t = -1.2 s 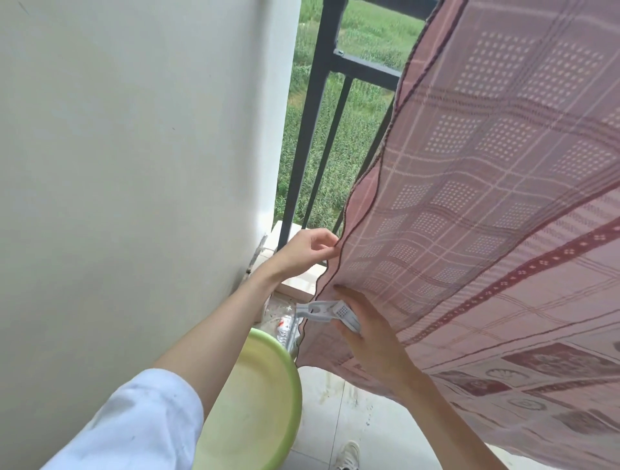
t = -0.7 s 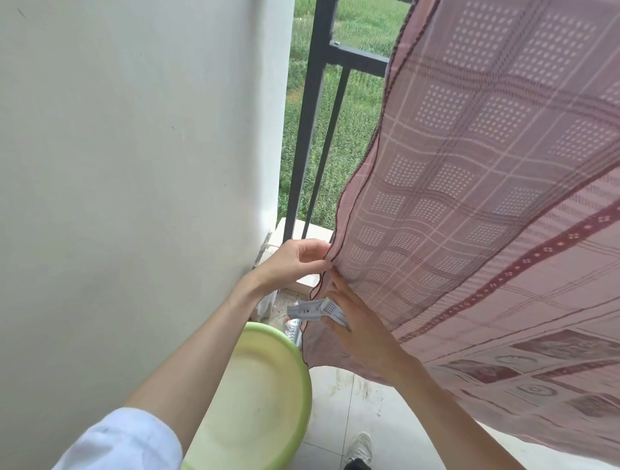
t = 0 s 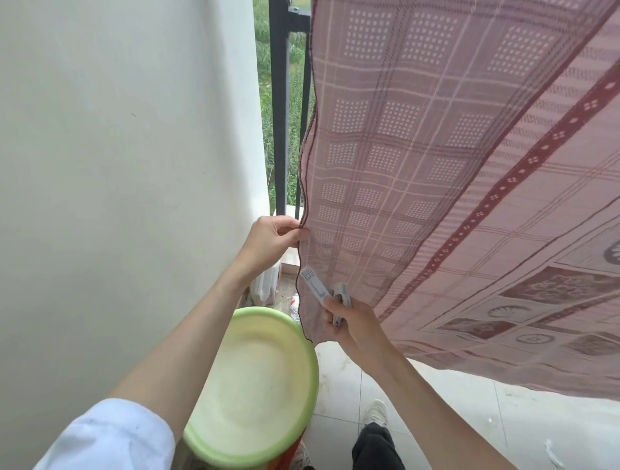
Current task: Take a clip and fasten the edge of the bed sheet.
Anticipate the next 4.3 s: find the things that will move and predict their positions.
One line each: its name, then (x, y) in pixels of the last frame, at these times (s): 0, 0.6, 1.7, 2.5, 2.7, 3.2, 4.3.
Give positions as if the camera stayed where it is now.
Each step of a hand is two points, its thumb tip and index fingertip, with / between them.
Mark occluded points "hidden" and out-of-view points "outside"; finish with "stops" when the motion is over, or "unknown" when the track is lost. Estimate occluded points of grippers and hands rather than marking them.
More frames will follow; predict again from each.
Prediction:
gray plastic clip: (316, 286) (296, 259) (295, 238) stops
gray plastic clip: (340, 301) (300, 297) (330, 336) (314, 330) (313, 332) (298, 327) (293, 308)
pink patterned bed sheet: (460, 199) (447, 203) (421, 223) (398, 259) (400, 261) (389, 262) (378, 261)
left hand: (305, 233)/(308, 234) (307, 226)/(304, 233) (298, 305)/(288, 282) (300, 296)/(304, 293) (302, 296)/(299, 295) (297, 299)/(295, 296) (292, 295)/(292, 299)
right hand: (322, 301)/(324, 303) (290, 276)/(282, 273) (322, 334)/(320, 337) (311, 337)/(310, 338) (311, 349)/(309, 343) (298, 336)/(294, 340) (288, 316)/(281, 316)

